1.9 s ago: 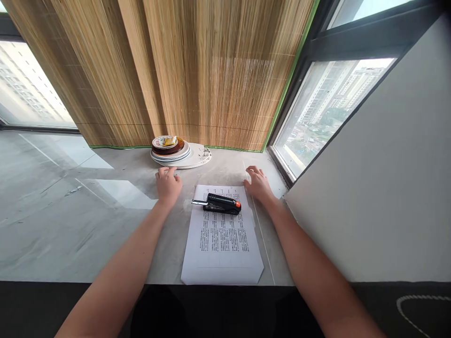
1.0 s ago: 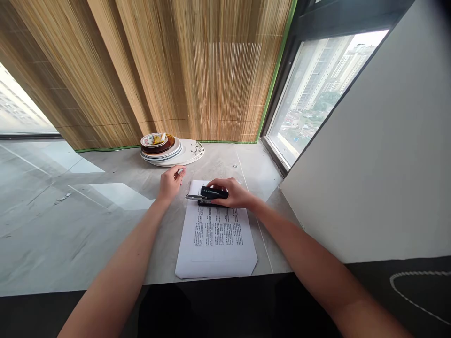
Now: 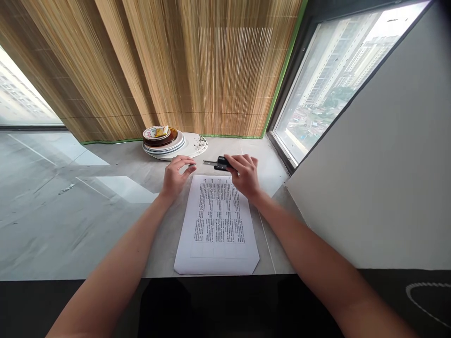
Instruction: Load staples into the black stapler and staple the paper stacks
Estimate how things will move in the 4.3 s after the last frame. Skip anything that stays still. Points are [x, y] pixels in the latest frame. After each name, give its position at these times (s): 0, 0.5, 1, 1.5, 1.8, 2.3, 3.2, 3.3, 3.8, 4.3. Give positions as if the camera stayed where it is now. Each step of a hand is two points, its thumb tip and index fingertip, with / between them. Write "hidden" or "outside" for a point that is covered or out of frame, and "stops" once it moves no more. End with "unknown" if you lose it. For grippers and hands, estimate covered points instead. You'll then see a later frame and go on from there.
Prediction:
black stapler: [225, 164] [216, 173] [216, 174] [224, 170] [222, 176] [218, 176] [248, 167] [247, 166] [255, 171] [255, 171]
stack of printed paper: [217, 223] [217, 223] [217, 223] [217, 223] [217, 223] [217, 223] [218, 234] [229, 231] [230, 229] [224, 236]
strip of staples: [192, 165] [198, 173] [198, 175] hidden hidden hidden hidden hidden hidden hidden
left hand: [198, 166]/[197, 165] [206, 176]/[205, 173] [207, 178]/[206, 175] [205, 176]/[204, 172] [208, 182]/[207, 176] [209, 178]/[207, 174] [205, 191]/[213, 179] [207, 191]/[214, 179] stops
right hand: [231, 165]/[222, 152] [221, 173]/[209, 164] [220, 174]/[209, 167] [226, 171]/[219, 162] [223, 175]/[215, 168] [218, 176]/[211, 169] [250, 169]/[250, 163] [246, 167]/[245, 161] [227, 175]/[221, 172] [221, 179]/[219, 179]

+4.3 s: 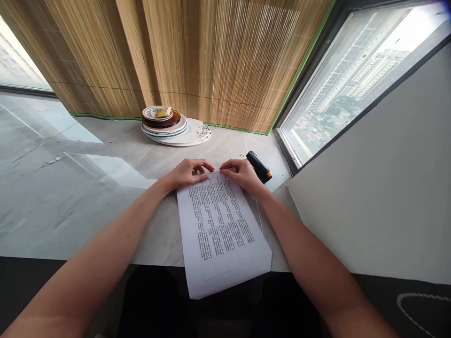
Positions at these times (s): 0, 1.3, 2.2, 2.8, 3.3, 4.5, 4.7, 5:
black stapler: [259, 166] [259, 166] [243, 164] [238, 168] [239, 168] [233, 169] stops
stack of printed paper: [221, 228] [220, 228] [218, 231] [219, 229] [220, 226] [214, 232] [215, 231] [210, 231]
left hand: [208, 178]/[213, 172] [209, 178]/[213, 172] [206, 179]/[221, 174] [203, 179]/[220, 176] [204, 177]/[215, 176] [207, 179]/[223, 183] stops
right hand: [223, 171]/[220, 170] [224, 172]/[221, 171] [243, 165]/[239, 156] [238, 171]/[230, 164] [238, 169]/[230, 162] [228, 170]/[221, 163] [229, 171]/[219, 163] [228, 172]/[217, 166]

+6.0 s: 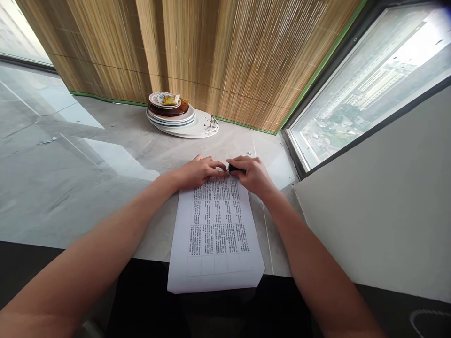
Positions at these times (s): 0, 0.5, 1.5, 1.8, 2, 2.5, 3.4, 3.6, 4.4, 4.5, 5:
black stapler: [235, 169] [232, 170] [210, 175] [237, 181] [238, 182] [238, 182] [234, 178] [231, 173] [230, 170] [231, 171] [236, 164]
stack of printed paper: [216, 229] [216, 230] [235, 229] stops
left hand: [214, 175]/[229, 181] [213, 174]/[227, 181] [193, 146]/[196, 148] [192, 147]/[196, 149] [189, 145]/[192, 147] [165, 139]/[169, 139] [212, 174]/[214, 172] [211, 174]/[213, 171] [211, 182]/[213, 169] [210, 183]/[213, 168] [211, 160]/[213, 150]
right hand: [235, 170]/[222, 165] [235, 172]/[224, 171] [213, 179]/[215, 178] [239, 170]/[241, 170] [243, 159]/[246, 152] [189, 155]/[191, 142] [228, 168]/[228, 167] [228, 180]/[228, 169] [246, 167]/[235, 167] [246, 167]/[235, 166] [235, 171]/[233, 162]

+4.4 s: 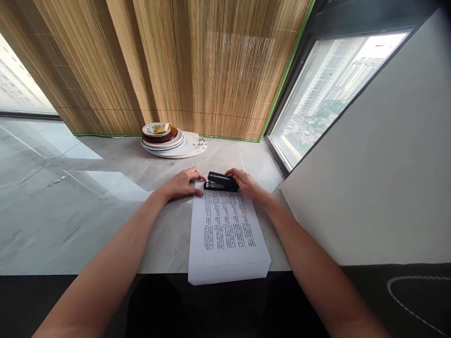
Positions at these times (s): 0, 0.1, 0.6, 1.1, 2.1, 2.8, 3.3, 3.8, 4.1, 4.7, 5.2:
black stapler: [221, 181] [222, 182] [225, 175] [220, 173] [212, 194] [217, 194] [214, 196] [226, 179] [224, 181] [223, 182] [227, 179]
strip of staples: hidden hidden hidden hidden hidden hidden [190, 163] [204, 172] [204, 178] hidden hidden
left hand: [205, 195]/[206, 183] [205, 196]/[206, 182] [201, 176]/[203, 166] [196, 169]/[205, 170] [208, 181]/[211, 180] [175, 172]/[179, 166] [194, 164]/[196, 160] [208, 176]/[207, 172] [210, 181]/[211, 177] [209, 183]/[210, 178] [207, 181]/[207, 177]
right hand: [235, 177]/[225, 178] [235, 177]/[225, 177] [224, 182]/[222, 174] [224, 180]/[212, 180] [213, 187]/[208, 184] [252, 171]/[249, 172] [213, 198]/[207, 184] [225, 180]/[221, 171] [223, 181]/[218, 173] [223, 182]/[217, 174] [228, 181]/[222, 173]

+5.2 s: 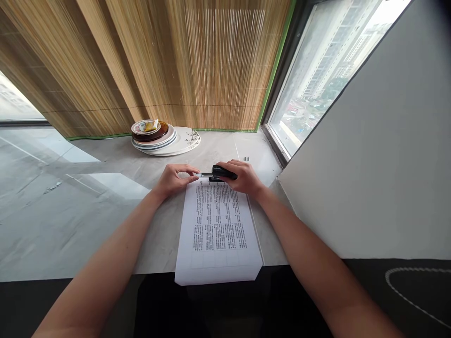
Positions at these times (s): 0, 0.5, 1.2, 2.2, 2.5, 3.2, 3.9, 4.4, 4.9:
black stapler: [223, 173] [216, 185] [241, 161] [239, 167] [235, 169] [227, 169] [225, 171] stops
stack of printed paper: [218, 230] [218, 230] [214, 226] [199, 227] [198, 229] [200, 230] [198, 231] [194, 231] [191, 232]
left hand: [199, 178]/[200, 174] [207, 186]/[206, 183] [201, 179]/[201, 179] [191, 177]/[199, 178] [202, 180]/[209, 179] [212, 191]/[222, 184] stops
right hand: [220, 176]/[214, 168] [210, 188]/[203, 179] [237, 163]/[237, 154] [232, 171]/[230, 162] [228, 174]/[224, 166] [223, 171]/[215, 163] [222, 173]/[212, 165] [222, 173]/[213, 167] [223, 174]/[213, 169]

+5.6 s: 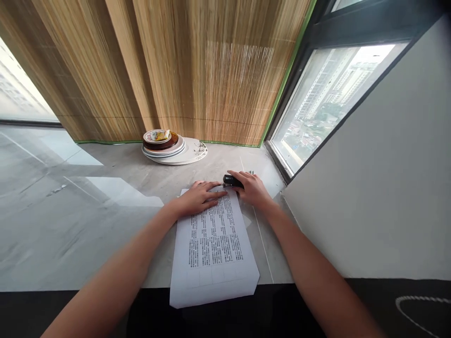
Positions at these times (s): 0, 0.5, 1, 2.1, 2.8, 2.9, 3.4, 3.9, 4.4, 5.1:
black stapler: [233, 181] [223, 187] [231, 211] [172, 215] [172, 215] [172, 215] [172, 215] [172, 215] [213, 197] [214, 193]
left hand: [218, 202]/[227, 194] [193, 169]/[199, 169] [183, 165]/[188, 170] [164, 170]/[160, 177] [154, 166]/[154, 181] [153, 168]/[153, 181] [163, 160]/[160, 170] [194, 174]/[183, 183] [206, 182]/[203, 186] [203, 178]/[200, 179]
right hand: [235, 186]/[227, 174] [225, 192]/[224, 188] [234, 193]/[235, 195] [227, 177]/[233, 166] [164, 190]/[166, 171] [167, 187]/[169, 170] [213, 179]/[215, 171] [218, 174]/[217, 176] [214, 199]/[208, 191] [214, 193]/[205, 184]

